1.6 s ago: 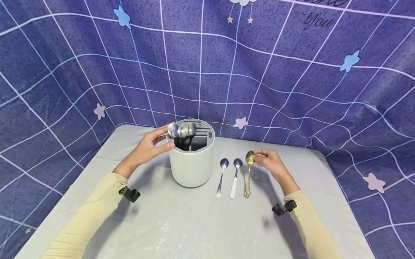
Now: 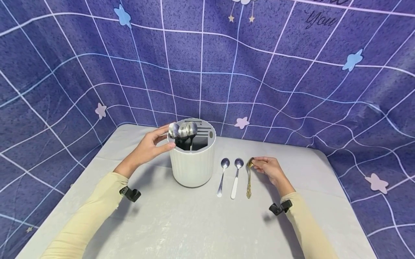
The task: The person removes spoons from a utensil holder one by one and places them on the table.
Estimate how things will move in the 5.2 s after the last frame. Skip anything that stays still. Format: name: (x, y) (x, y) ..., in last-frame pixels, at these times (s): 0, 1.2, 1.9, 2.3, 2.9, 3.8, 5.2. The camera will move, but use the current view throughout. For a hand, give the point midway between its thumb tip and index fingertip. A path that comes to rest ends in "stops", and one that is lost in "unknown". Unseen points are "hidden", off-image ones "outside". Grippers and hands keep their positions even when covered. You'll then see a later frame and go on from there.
ornate gold spoon: (249, 177) (248, 186) stops
right hand: (249, 160) (254, 162) (237, 133) (219, 122) (197, 119) (189, 127) (189, 129)

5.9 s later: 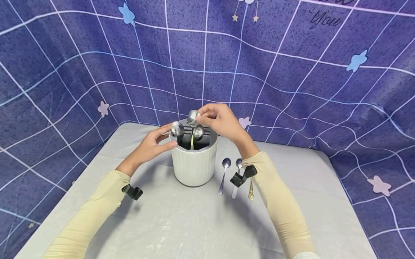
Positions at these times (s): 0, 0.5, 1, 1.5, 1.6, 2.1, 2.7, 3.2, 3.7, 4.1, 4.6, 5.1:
spoon with pale yellow handle: (193, 129) (193, 124) (193, 117) (199, 108) (202, 107) (222, 109) (244, 117) (254, 129) (261, 140) (263, 150) (266, 160) (267, 169)
right hand: (193, 118) (192, 108) (193, 97) (198, 87) (201, 86) (224, 87) (248, 95) (257, 107) (263, 120) (264, 129) (267, 139) (267, 148)

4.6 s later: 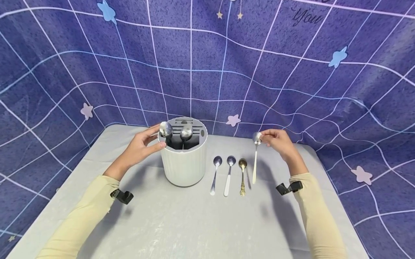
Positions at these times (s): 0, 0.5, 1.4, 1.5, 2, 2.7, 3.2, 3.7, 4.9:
spoon with pale yellow handle: (255, 157) (255, 166) (255, 172) stops
right hand: (256, 136) (256, 145) (254, 154) (253, 155) (253, 156) (254, 159) (259, 158) (251, 139) (193, 124)

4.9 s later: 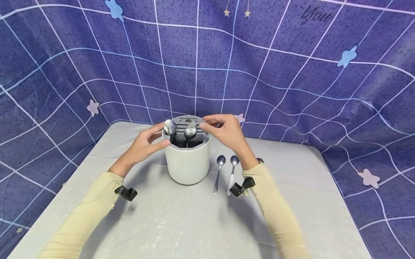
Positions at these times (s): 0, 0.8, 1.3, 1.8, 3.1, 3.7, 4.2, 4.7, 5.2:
plain steel spoon with oval bowl: (190, 132) (189, 133) (189, 132) (186, 131) (180, 121) (184, 113) (204, 107) (224, 112) (238, 121)
right hand: (198, 123) (188, 126) (187, 128) (183, 129) (178, 106) (182, 94) (203, 86) (224, 91) (238, 100)

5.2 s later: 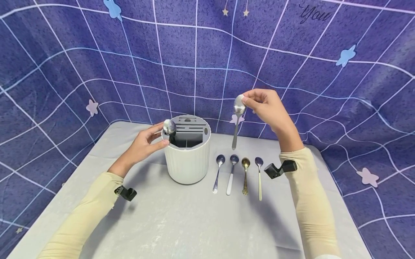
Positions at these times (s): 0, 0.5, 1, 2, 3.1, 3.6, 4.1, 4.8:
plain steel spoon with oval bowl: (237, 121) (251, 131) (261, 140) (270, 160) (273, 172) (273, 174) (272, 176) (274, 178)
right hand: (237, 99) (250, 110) (259, 121) (267, 143) (268, 156) (268, 157) (267, 160) (273, 160)

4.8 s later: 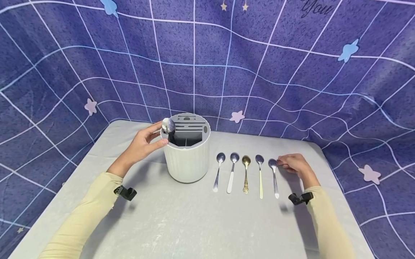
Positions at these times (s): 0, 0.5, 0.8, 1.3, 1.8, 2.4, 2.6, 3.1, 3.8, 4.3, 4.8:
steel spoon with round bowl: (169, 126) (169, 126) (169, 126) (169, 126) (169, 126) (169, 126) (168, 126) (167, 127) (171, 127) (175, 125) (176, 122)
right hand: (274, 158) (272, 150) (263, 140) (234, 129) (199, 123) (171, 120) (168, 122) (165, 125) (168, 127) (172, 125) (174, 116)

